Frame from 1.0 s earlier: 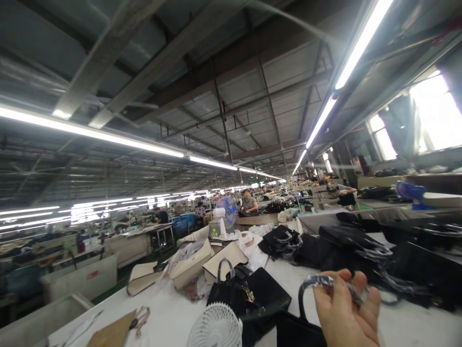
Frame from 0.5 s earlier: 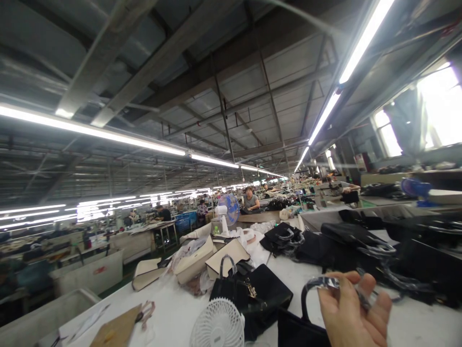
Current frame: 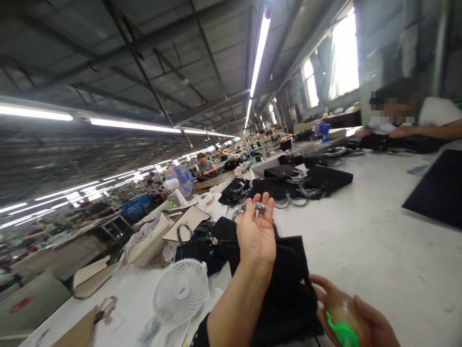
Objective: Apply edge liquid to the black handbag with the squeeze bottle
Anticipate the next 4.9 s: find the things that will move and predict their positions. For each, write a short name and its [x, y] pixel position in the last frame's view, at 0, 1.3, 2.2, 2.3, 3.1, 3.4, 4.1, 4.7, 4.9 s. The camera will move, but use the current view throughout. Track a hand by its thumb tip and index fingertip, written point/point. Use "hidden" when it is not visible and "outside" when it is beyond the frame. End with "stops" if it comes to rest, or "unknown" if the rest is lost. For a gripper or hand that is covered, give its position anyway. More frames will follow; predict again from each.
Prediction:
black handbag with plastic-wrapped handles: [278, 284] hidden hidden [274, 283] [271, 290] [274, 274] [271, 276] [273, 258] [282, 267]
squeeze bottle with green nozzle: [345, 321] hidden hidden [324, 280] [319, 291] [347, 276] [314, 283] [379, 296] [406, 311]

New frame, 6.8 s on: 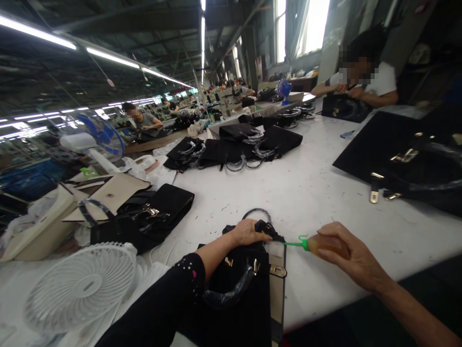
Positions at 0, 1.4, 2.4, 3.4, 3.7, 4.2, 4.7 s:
black handbag with plastic-wrapped handles: [242, 289] [242, 294] [239, 290] [240, 297] [240, 300] [244, 296] [244, 295]
squeeze bottle with green nozzle: [325, 247] [326, 249] [326, 259] [328, 271] [328, 269] [332, 299] [334, 301]
right hand: [320, 249]/[319, 237] [320, 255]/[312, 243] [322, 263]/[318, 250] [326, 277]/[320, 261] [326, 280]/[320, 263] [330, 300]/[323, 283] [335, 316]/[326, 295]

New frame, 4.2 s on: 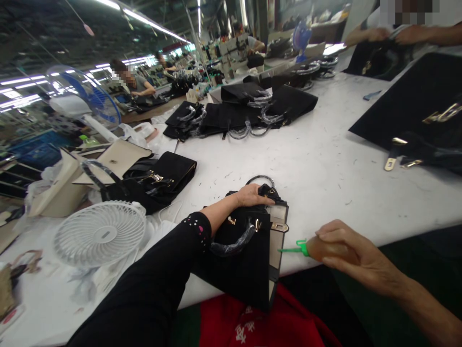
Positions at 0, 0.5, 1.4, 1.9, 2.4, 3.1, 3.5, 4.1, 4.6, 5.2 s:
black handbag with plastic-wrapped handles: [244, 249] [244, 247] [244, 248] [244, 250] [244, 249] [243, 248] [243, 248] [240, 250] [243, 200] [238, 231]
squeeze bottle with green nozzle: [327, 251] [329, 252] [329, 271] [332, 282] [334, 280] [331, 280] [335, 293] [338, 289] [396, 261] [323, 221]
left hand: [275, 205]/[271, 202] [274, 205]/[272, 202] [275, 204]/[270, 202] [275, 205]/[269, 202] [275, 204]/[270, 202] [275, 204]/[270, 201] [276, 205]/[272, 202] [273, 202]/[268, 198] [265, 170]/[253, 163] [243, 219]/[244, 212]
right hand: [324, 251]/[320, 237] [327, 263]/[322, 247] [326, 279]/[321, 262] [328, 286]/[324, 268] [327, 288]/[323, 270] [328, 282]/[325, 265] [328, 294]/[323, 274] [338, 292]/[330, 271] [388, 262]/[385, 237] [318, 226]/[322, 212]

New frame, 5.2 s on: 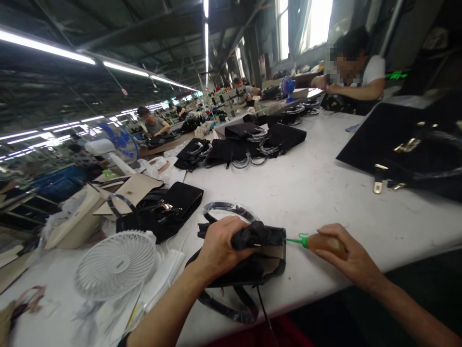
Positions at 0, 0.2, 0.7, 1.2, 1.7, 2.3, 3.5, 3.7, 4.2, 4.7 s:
black handbag with plastic-wrapped handles: [244, 255] [242, 258] [243, 260] [243, 263] [242, 270] [240, 275] [242, 276] [242, 275] [245, 275] [248, 272]
squeeze bottle with green nozzle: [323, 245] [324, 255] [324, 244] [326, 261] [329, 267] [329, 277] [333, 291] [329, 282] [325, 284] [329, 292]
left hand: [248, 244]/[249, 237] [246, 246]/[246, 237] [249, 250]/[247, 237] [249, 252]/[245, 243] [235, 277]/[230, 280] [225, 300]/[228, 296] [224, 298]/[229, 297] [227, 299]/[230, 294] [231, 291]/[230, 298] [246, 281]/[239, 280]
right hand: [319, 250]/[321, 235] [318, 256]/[316, 241] [319, 251]/[318, 235] [321, 262]/[317, 246] [324, 269]/[321, 254] [325, 281]/[319, 264] [327, 293]/[323, 274] [327, 288]/[324, 271] [322, 289]/[318, 270] [326, 300]/[321, 281]

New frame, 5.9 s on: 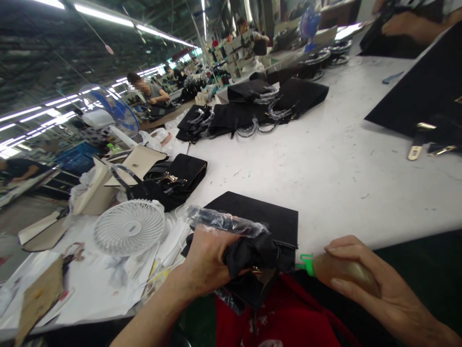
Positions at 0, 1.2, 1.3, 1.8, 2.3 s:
squeeze bottle with green nozzle: [341, 273] [342, 280] [348, 296] [345, 299] [344, 287]
left hand: [257, 252]/[249, 250] [257, 254]/[253, 251] [257, 254]/[253, 251] [254, 261]/[245, 263] [251, 259]/[241, 265]
right hand: [334, 274]/[330, 255] [334, 283]/[332, 259] [336, 291]/[333, 264] [337, 302]/[331, 274] [338, 297]/[335, 269]

